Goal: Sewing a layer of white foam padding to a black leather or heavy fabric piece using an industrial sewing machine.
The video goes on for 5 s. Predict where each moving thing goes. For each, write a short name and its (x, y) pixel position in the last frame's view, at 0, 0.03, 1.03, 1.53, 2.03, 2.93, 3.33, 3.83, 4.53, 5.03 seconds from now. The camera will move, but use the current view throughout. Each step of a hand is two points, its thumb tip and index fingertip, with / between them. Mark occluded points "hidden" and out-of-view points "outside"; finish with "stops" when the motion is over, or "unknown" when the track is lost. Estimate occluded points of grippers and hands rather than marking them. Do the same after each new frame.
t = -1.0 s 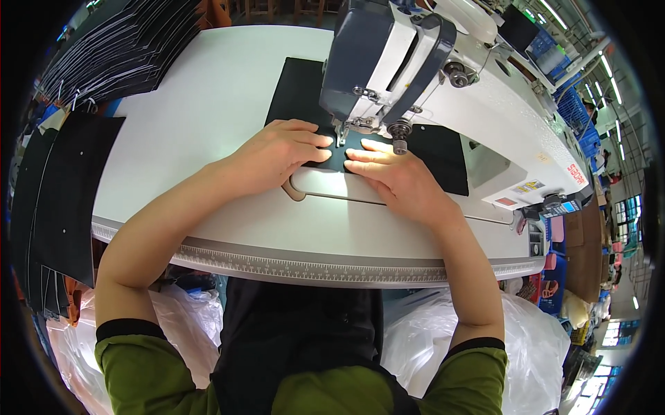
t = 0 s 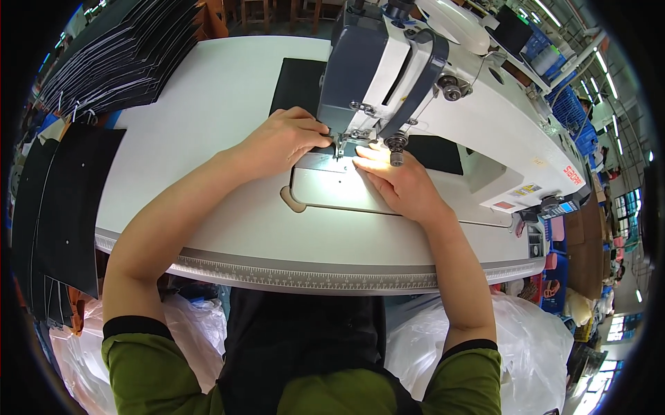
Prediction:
black leather panel with two studs: (359, 116) (360, 116) (283, 231) (288, 228) (293, 220) (296, 215) (296, 220) (302, 219) (299, 214) (299, 214)
left hand: (309, 146)/(322, 142) (310, 144)/(324, 140) (220, 260)/(222, 256) (311, 219)/(315, 188) (331, 211)/(329, 170) (331, 205)/(329, 166) (328, 211)/(329, 170) (311, 209)/(326, 167) (258, 269)/(280, 236) (258, 257)/(271, 250)
right hand: (365, 173)/(359, 165) (366, 173)/(361, 165) (375, 172)/(381, 163) (367, 178)/(353, 169) (370, 170)/(356, 160) (386, 152)/(392, 153) (386, 149)/(393, 148) (372, 224)/(377, 208) (442, 365)/(457, 358) (451, 370)/(452, 370)

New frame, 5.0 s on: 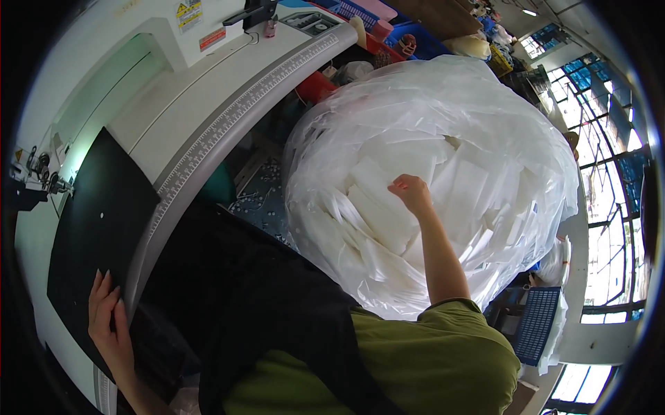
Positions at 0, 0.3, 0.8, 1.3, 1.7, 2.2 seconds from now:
white foam padding sheet: (395, 173) (400, 175) (206, 272) (189, 292) (183, 305) (140, 312)
left hand: (117, 303)/(118, 289) (119, 301)/(121, 291) (129, 297)/(126, 290) (128, 294)/(122, 291) (137, 295)/(128, 292) (122, 310)/(112, 302)
right hand: (394, 187)/(396, 186) (405, 172)/(403, 170) (244, 238)/(214, 233) (218, 264)/(188, 255) (193, 278)/(162, 256) (192, 310)/(158, 314)

